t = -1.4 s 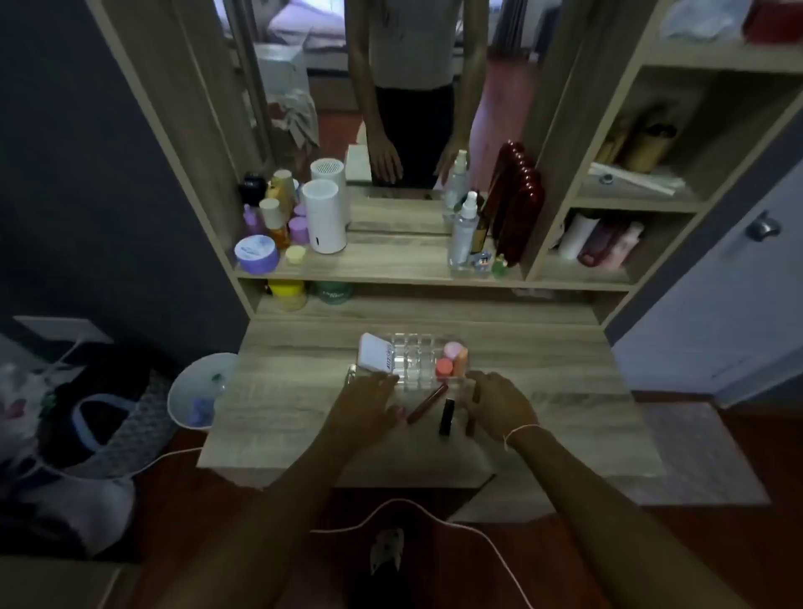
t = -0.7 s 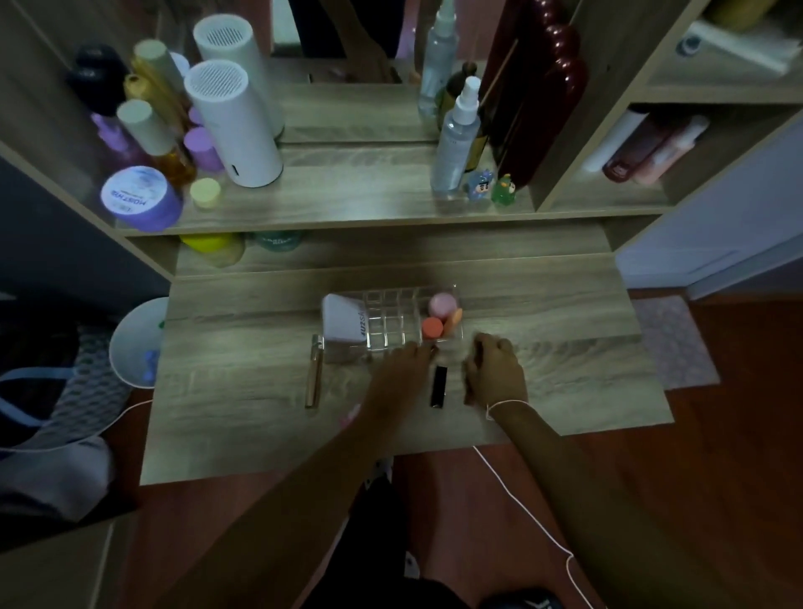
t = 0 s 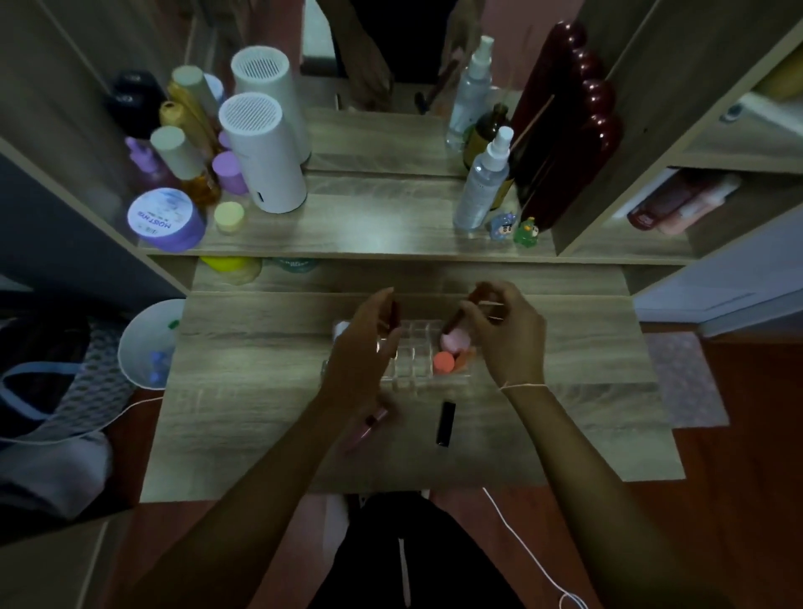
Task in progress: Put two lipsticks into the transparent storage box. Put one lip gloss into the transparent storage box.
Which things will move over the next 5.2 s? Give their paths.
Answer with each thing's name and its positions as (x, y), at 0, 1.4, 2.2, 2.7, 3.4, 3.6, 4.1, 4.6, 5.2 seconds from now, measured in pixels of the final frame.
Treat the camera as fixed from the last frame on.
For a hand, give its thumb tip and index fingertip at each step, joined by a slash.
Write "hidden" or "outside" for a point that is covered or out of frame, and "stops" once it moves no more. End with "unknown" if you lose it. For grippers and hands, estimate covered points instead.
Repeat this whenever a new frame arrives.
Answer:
brown slim lip tube: (457, 316) (407, 322) stops
pink lipstick: (366, 428) (366, 428) (366, 428) (385, 427) (378, 334) (380, 332) (386, 341) (388, 347) (387, 338)
black lipstick: (445, 423) (445, 423) (445, 423) (443, 420) (447, 338) (447, 329) (439, 325) (440, 324) (433, 319)
left hand: (400, 328)/(390, 288) (382, 334)/(382, 315) (391, 408)/(389, 385) (394, 424)/(391, 407) (389, 340)/(381, 321) (388, 336)/(383, 319) (389, 347)/(387, 333) (389, 347)/(391, 340) (380, 343)/(373, 334)
right hand: (466, 305)/(478, 285) (405, 335)/(403, 318) (446, 401)/(447, 384) (433, 422)/(439, 396) (438, 352)/(439, 336) (437, 339)/(440, 325) (436, 335)/(439, 320) (439, 335)/(441, 317) (430, 331)/(433, 312)

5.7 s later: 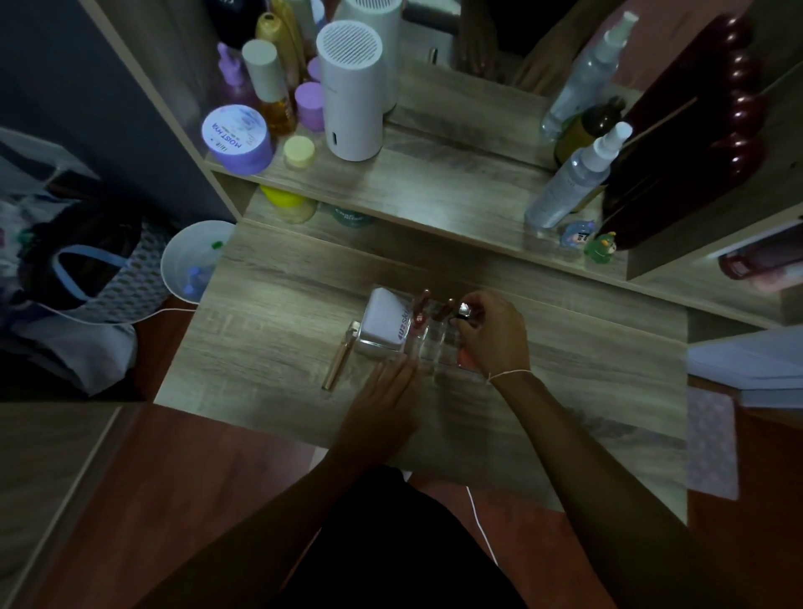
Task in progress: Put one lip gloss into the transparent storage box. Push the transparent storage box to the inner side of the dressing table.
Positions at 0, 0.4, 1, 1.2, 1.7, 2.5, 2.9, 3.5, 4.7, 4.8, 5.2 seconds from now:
gold lip gloss with clear cap: (340, 357) (340, 357) (340, 357) (340, 357) (340, 357) (313, 331) (369, 365) (467, 339) (448, 326) stops
left hand: (411, 423)/(415, 377) (424, 418)/(419, 364) (415, 414)/(415, 364) (383, 409)/(383, 366) (272, 355)/(247, 323) (271, 357)/(248, 327) (273, 356)/(249, 328) (381, 377)/(359, 328) (377, 350)/(356, 309) (377, 325)/(368, 292) (403, 279)/(408, 255)
right hand: (457, 324)/(460, 308) (461, 327)/(463, 310) (466, 330)/(471, 309) (442, 339)/(446, 326) (329, 368)/(327, 339) (319, 361)/(304, 332) (371, 359)/(366, 356) (451, 346)/(458, 335) (465, 333)/(461, 310) (479, 317)/(473, 301) (471, 310)/(451, 284)

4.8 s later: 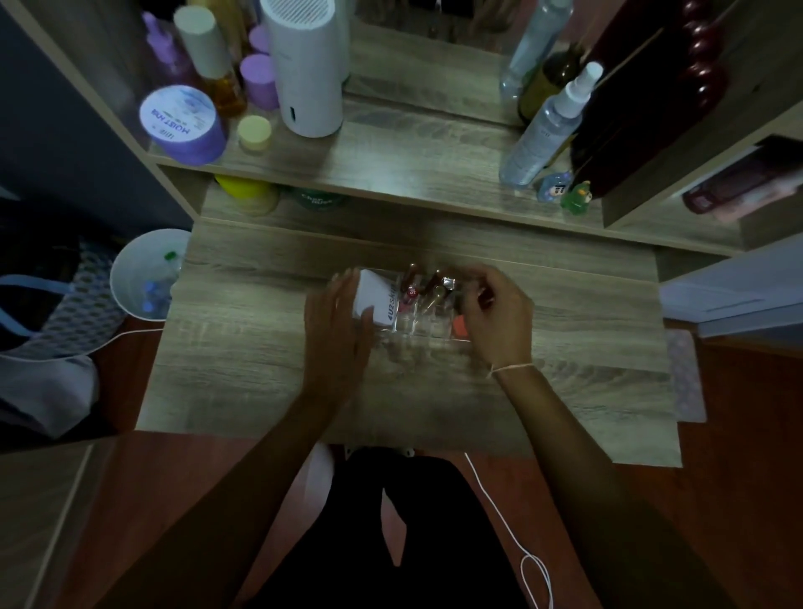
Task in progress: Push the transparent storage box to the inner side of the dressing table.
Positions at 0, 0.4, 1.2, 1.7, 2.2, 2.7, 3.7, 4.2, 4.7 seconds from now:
transparent storage box: (419, 311) (419, 311) (419, 311) (419, 311) (419, 311) (421, 309) (444, 314) (520, 319) (569, 306)
left hand: (368, 307)/(352, 274) (388, 255)/(389, 230) (386, 266)/(387, 239) (389, 277)/(390, 247) (349, 314)/(338, 273) (357, 350)/(339, 302) (407, 358)/(374, 313) (485, 359)/(451, 311) (521, 345)/(503, 299)
right hand: (470, 283)/(462, 268) (460, 278)/(436, 255) (445, 281)/(433, 264) (444, 281)/(431, 259) (508, 310)/(504, 287) (482, 366)/(496, 322) (496, 369)/(517, 332) (565, 369)/(591, 336) (613, 353)/(637, 321)

